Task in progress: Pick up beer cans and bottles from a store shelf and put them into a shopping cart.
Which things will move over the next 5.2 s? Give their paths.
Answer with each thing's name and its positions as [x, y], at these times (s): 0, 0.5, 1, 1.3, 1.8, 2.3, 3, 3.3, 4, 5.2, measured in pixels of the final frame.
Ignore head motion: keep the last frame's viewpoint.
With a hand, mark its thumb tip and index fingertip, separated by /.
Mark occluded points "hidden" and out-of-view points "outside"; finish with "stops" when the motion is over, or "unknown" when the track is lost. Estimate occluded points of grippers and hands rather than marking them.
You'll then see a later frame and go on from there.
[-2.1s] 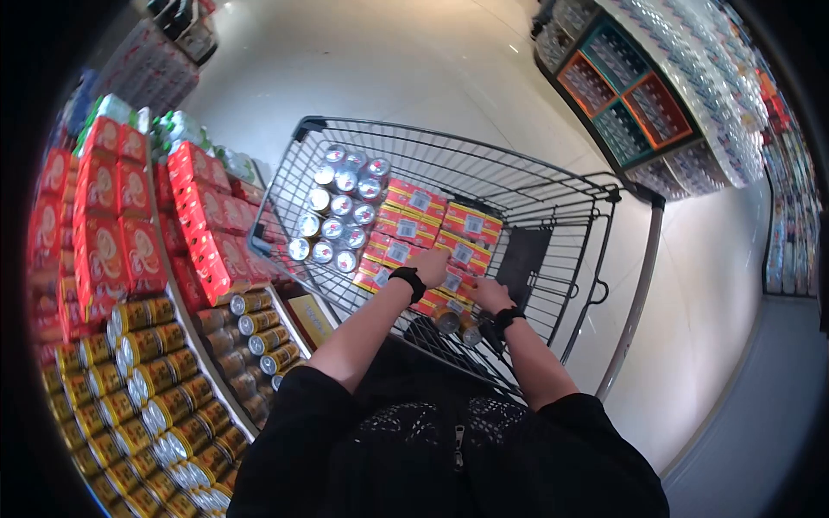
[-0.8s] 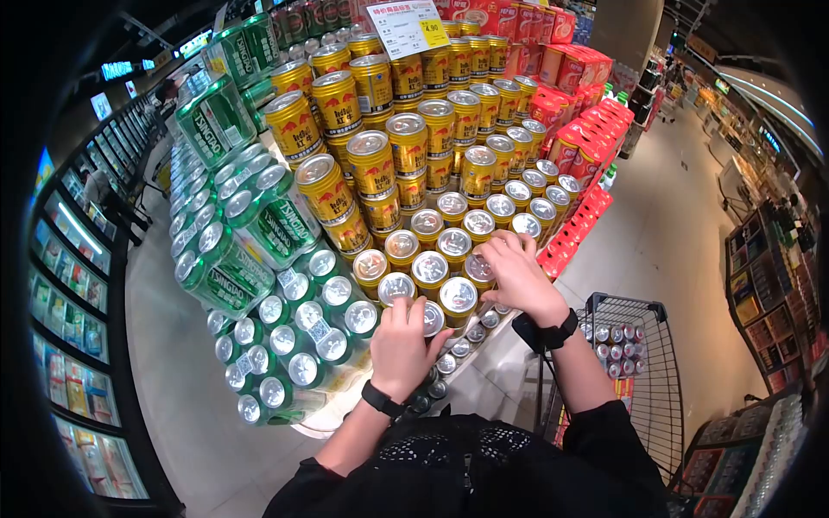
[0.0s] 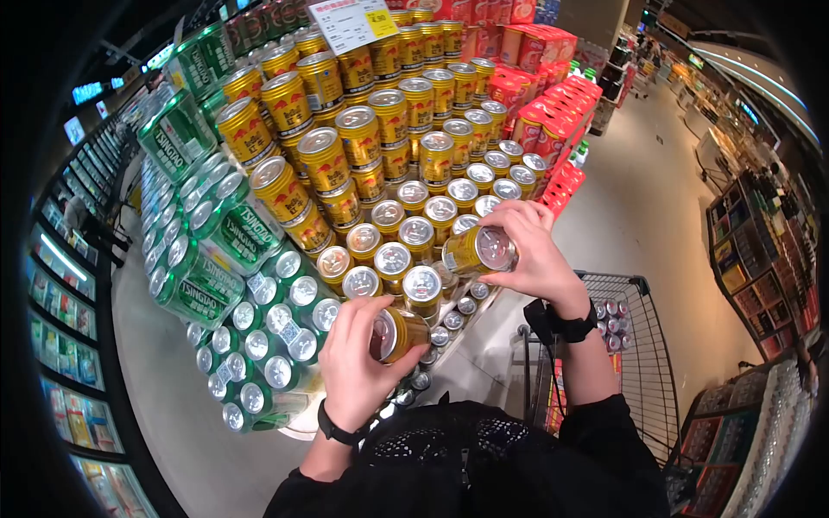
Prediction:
gold Red Bull can: [400, 335] [579, 353] [609, 404] [584, 418] [573, 419] [561, 419] stops
gold Red Bull can: [478, 251] [637, 363] [592, 433] [569, 442] hidden hidden hidden hidden hidden [597, 452]
gold Red Bull can: [422, 290] [422, 290] [422, 290] [422, 290] [422, 290] [422, 290] [422, 290] [421, 291] [426, 291] [618, 398]
gold Red Bull can: [466, 228] [466, 228] [466, 228] [466, 228] [466, 228] [466, 228] [466, 228] [466, 228] [466, 244] [621, 424]
left hand: [416, 348]/[389, 302] [585, 369]/[601, 333] [604, 416]/[620, 398] [583, 424]/[595, 418] [561, 426]/[572, 423] [587, 421]/[593, 414] [505, 319]/[507, 302] [427, 295]/[419, 273] [441, 304]/[428, 269] [618, 409]/[631, 392]
right hand: [485, 281]/[484, 224] [633, 378]/[656, 351] [594, 434]/[608, 425] [574, 444]/[589, 439] [561, 451]/[577, 446] [561, 451]/[578, 444] [602, 321]/[610, 309] [499, 274]/[513, 232] [467, 266]/[471, 224] [612, 429]/[629, 417]

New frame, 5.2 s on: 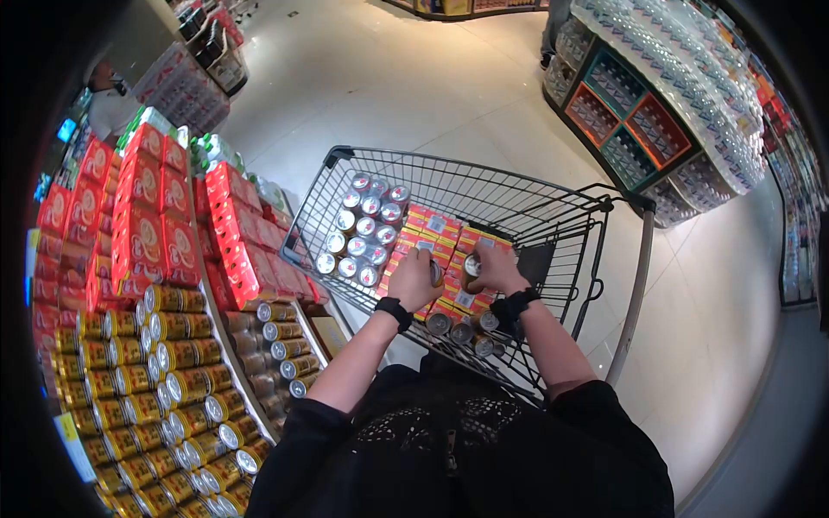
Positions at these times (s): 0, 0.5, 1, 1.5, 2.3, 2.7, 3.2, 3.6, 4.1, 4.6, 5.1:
gold Red Bull can: [431, 272] [426, 288] [422, 301] [419, 311] stops
gold Red Bull can: [474, 271] [464, 301] [462, 309] stops
gold Red Bull can: hidden hidden hidden hidden hidden [228, 501] [228, 505] [208, 501] [342, 290] [446, 271] [451, 297]
gold Red Bull can: [183, 389] [183, 389] [183, 389] [183, 389] [183, 389] [178, 398] [176, 405] [176, 439] [423, 272] [484, 264] [489, 286]
left hand: [439, 287]/[429, 259] [437, 299]/[435, 284] [428, 313]/[431, 305] [428, 283]/[429, 257] [224, 498]/[204, 498] [239, 500]/[213, 504] [236, 499]/[203, 504] [218, 503]/[182, 504] [358, 302]/[331, 261] [452, 283]/[447, 257] [450, 304]/[457, 283]
right hand: [472, 289]/[472, 255] [464, 309]/[459, 288] [467, 314]/[458, 299] [472, 313]/[456, 289] [212, 410]/[184, 395] [194, 407]/[165, 389] [191, 404]/[165, 388] [205, 433]/[172, 402] [440, 286]/[437, 239] [477, 276]/[484, 255] [483, 301]/[490, 278]

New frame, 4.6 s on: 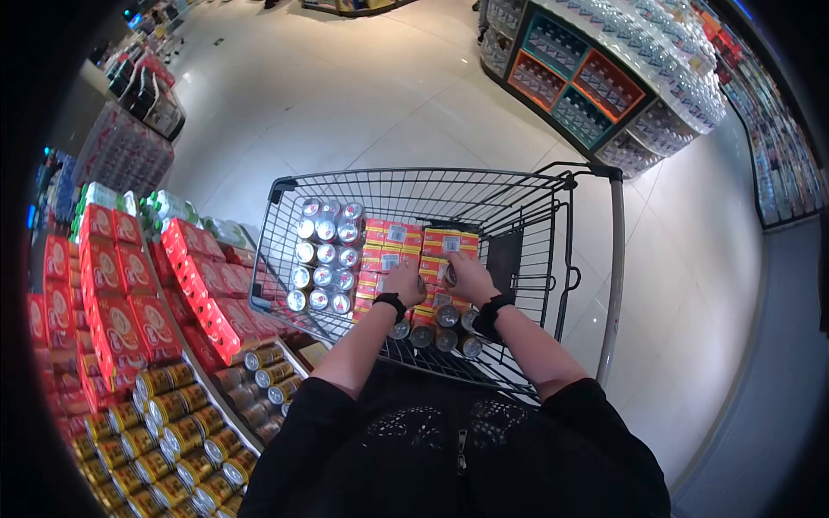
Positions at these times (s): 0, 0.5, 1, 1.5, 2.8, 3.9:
gold Red Bull can: [416, 284] [427, 304] [426, 310] stops
gold Red Bull can: [451, 275] [463, 293] [462, 297] [469, 297] stops
gold Red Bull can: hidden hidden hidden hidden [232, 516] outside
left hand: [425, 295]/[414, 270] [428, 314]/[430, 291] [430, 322]/[431, 299] [348, 300]/[334, 279] outside outside
right hand: [447, 283]/[450, 261] [461, 302]/[462, 279] [454, 305]/[461, 284] [416, 245]/[421, 224] [245, 517]/outside outside

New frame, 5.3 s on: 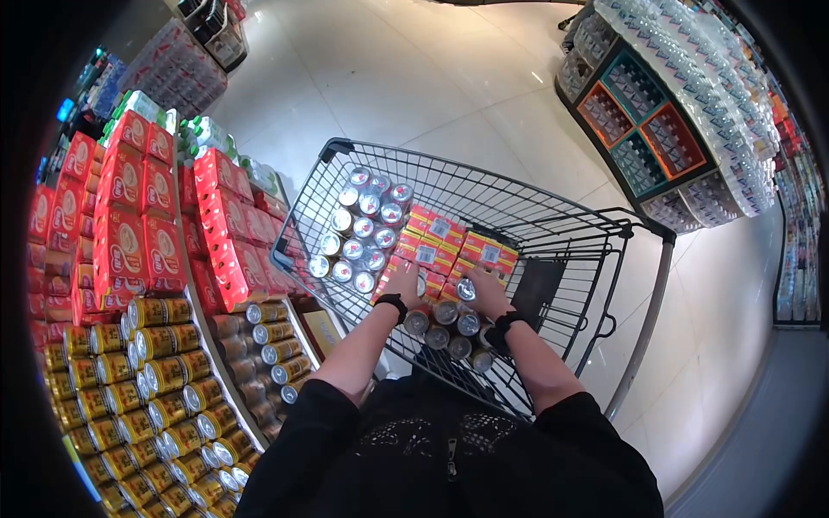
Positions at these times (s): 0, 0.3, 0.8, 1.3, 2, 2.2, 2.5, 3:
metal shopping cart: [447, 265] [447, 265] [447, 265] [424, 305] [456, 320] [470, 302] [491, 313] [476, 302]
gold Red Bull can: [416, 282] [412, 290] [409, 295] stops
left hand: [419, 303]/[413, 271] [415, 302]/[415, 280] [414, 294]/[417, 276] [413, 366]/[403, 339] [478, 411]/[454, 388] [486, 388]/[465, 375] [476, 381]/[459, 379] [467, 381]/[449, 380]
right hand: [465, 299]/[465, 278] [469, 305]/[464, 288] [473, 305]/[462, 291] [537, 292]/[536, 258] [652, 401]/[658, 354] [635, 370]/[629, 355] [626, 361]/[635, 355] [614, 355]/[625, 352]

